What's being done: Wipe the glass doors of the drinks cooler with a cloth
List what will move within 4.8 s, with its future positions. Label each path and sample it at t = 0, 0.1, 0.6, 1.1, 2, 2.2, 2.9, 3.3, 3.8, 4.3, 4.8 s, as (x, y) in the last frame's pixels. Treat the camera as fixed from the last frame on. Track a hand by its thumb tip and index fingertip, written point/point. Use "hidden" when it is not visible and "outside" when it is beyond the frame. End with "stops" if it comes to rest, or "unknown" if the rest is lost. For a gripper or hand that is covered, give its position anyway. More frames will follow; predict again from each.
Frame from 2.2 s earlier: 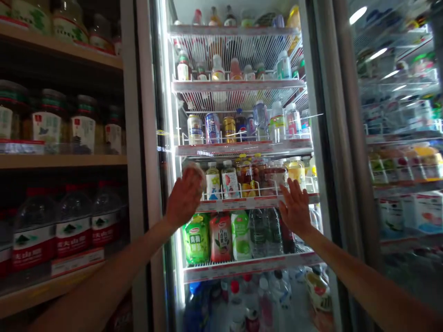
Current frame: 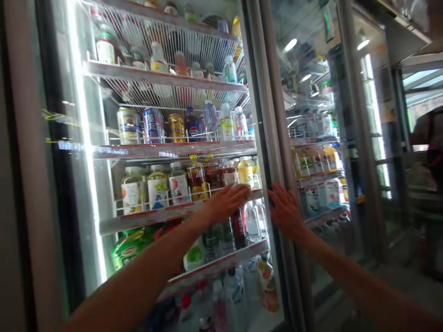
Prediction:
small off-white cloth: (242, 192) (234, 166) (271, 209) (247, 253) (183, 276) (168, 273) (125, 240) (89, 213) (146, 221) (137, 183) (183, 198)
left hand: (236, 199)/(249, 191) (236, 186)/(244, 174) (265, 223)/(278, 215) (238, 264)/(256, 256) (168, 296)/(186, 282) (148, 294)/(168, 281) (122, 270)/(137, 251) (109, 240)/(101, 220) (142, 232)/(149, 215) (156, 209)/(156, 189) (174, 209)/(187, 194)
right hand: (272, 205)/(267, 188) (275, 206)/(271, 189) (298, 210)/(294, 192) (283, 228)/(276, 211) (232, 264)/(225, 246) (223, 266)/(215, 248) (200, 273)/(191, 255) (200, 263)/(190, 244) (199, 246)/(190, 227) (213, 233)/(206, 213) (218, 224)/(212, 206)

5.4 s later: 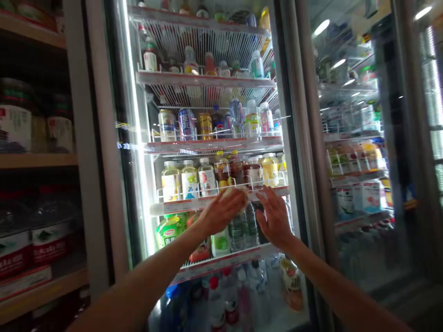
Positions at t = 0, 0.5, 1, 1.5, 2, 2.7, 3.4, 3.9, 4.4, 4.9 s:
small off-white cloth: (236, 196) (234, 171) (245, 179) (257, 172) (269, 162) (264, 148) (264, 134) (199, 129) (116, 182) (164, 134)
left hand: (226, 202)/(240, 191) (237, 194)/(244, 181) (247, 191)/(253, 175) (180, 193)/(171, 172) (166, 192)/(155, 170) (167, 191)/(155, 170) (166, 192)/(155, 172) (149, 195)/(138, 173) (113, 200)/(101, 178) (131, 185)/(120, 163)
right hand: (259, 210)/(255, 193) (275, 209)/(271, 193) (272, 208)/(266, 190) (255, 185)/(255, 170) (261, 175)/(261, 160) (259, 159)/(259, 145) (248, 149)/(250, 132) (202, 149)/(196, 129) (143, 180)/(113, 178) (174, 160)/(157, 146)

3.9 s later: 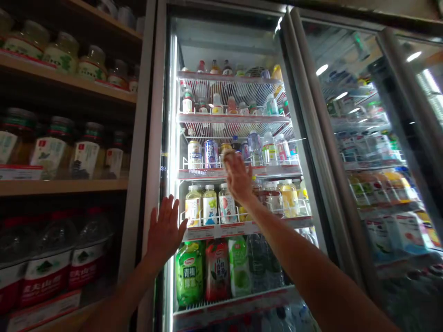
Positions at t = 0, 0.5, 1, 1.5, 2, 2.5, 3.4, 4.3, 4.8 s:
small off-white cloth: (230, 160) (159, 206) (201, 164) (258, 157) (264, 171) (285, 182) (304, 212) (245, 268) (276, 254)
left hand: (184, 219)/(177, 198) (157, 223)/(149, 202) (172, 209)/(166, 189) (200, 188)/(195, 170) (208, 190)/(202, 173) (226, 217)/(225, 197) (240, 249)/(240, 229) (234, 296)/(234, 270) (202, 321)/(203, 291)
right hand: (231, 176)/(227, 160) (180, 204)/(158, 202) (207, 186)/(194, 174) (256, 168)/(253, 155) (277, 176)/(273, 164) (276, 198)/(275, 183) (294, 229)/(291, 211) (261, 280)/(248, 264) (275, 281)/(269, 260)

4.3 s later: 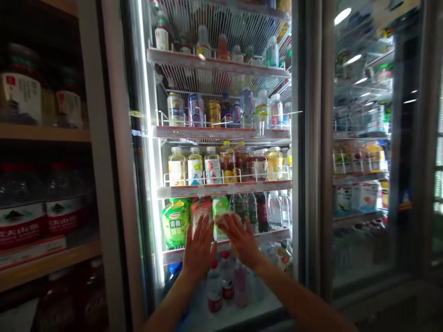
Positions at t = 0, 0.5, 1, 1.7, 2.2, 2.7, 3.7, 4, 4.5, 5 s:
small off-white cloth: (224, 220) (253, 209) (291, 222) (267, 220) (199, 260) (167, 227) (209, 173) (233, 182) (287, 174) (271, 169)
left hand: (212, 240)/(213, 222) (184, 257)/(184, 237) (194, 264)/(191, 244) (188, 270)/(185, 248) (177, 283)/(174, 260) (152, 292)/(148, 267) (172, 222)/(163, 202) (186, 214)/(180, 195) (193, 210)/(181, 191) (198, 199)/(186, 178)
right hand: (237, 229)/(227, 217) (249, 229)/(246, 214) (279, 232)/(282, 218) (259, 238)/(261, 221) (210, 271)/(197, 260) (180, 251)/(164, 241) (211, 200)/(201, 188) (237, 201)/(228, 188) (277, 189)/(278, 174) (271, 180)/(267, 168)

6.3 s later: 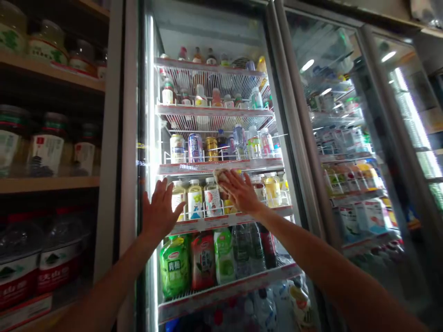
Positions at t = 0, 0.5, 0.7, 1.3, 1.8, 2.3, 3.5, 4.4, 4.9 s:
small off-white cloth: (221, 178) (229, 154) (193, 171) (143, 202) (227, 149) (235, 207) (251, 291) (285, 277) (245, 281)
left hand: (182, 200)/(174, 182) (169, 199)/(157, 182) (160, 204)/(151, 186) (139, 209)/(131, 189) (173, 204)/(166, 185) (195, 212)/(188, 191) (227, 331)/(234, 302) outside/(188, 318) outside/(194, 316)
right hand: (234, 184)/(224, 174) (223, 176)/(219, 159) (200, 184)/(188, 172) (167, 202)/(145, 199) (221, 168)/(218, 156) (248, 211)/(236, 204) (266, 318)/(251, 297) (268, 302)/(270, 276) (248, 303)/(240, 280)

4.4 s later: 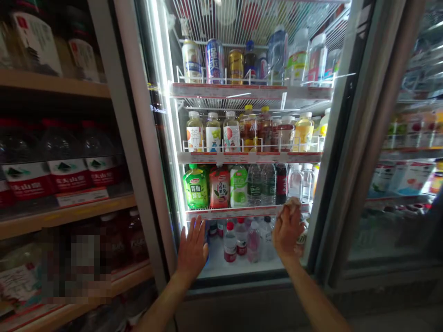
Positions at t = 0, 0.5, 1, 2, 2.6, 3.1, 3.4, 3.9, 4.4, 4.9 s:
small off-white cloth: (292, 207) (253, 206) (275, 188) (257, 176) (300, 160) (253, 173) (264, 168) (244, 163) (198, 120) (219, 175)
left hand: (202, 241)/(205, 220) (208, 241)/(210, 221) (208, 228)/(207, 207) (210, 207)/(206, 189) (211, 206)/(207, 189) (221, 195)/(214, 175) (222, 195)/(214, 175) (233, 193)/(234, 174) (219, 147)/(216, 127) (207, 189)/(223, 181)
right hand: (271, 221)/(277, 205) (253, 220)/(249, 205) (268, 199)/(268, 187) (267, 184)/(261, 172) (284, 176)/(288, 161) (263, 183)/(255, 171) (270, 177)/(265, 164) (245, 185)/(241, 167) (278, 178)/(283, 161) (279, 179)/(285, 162)

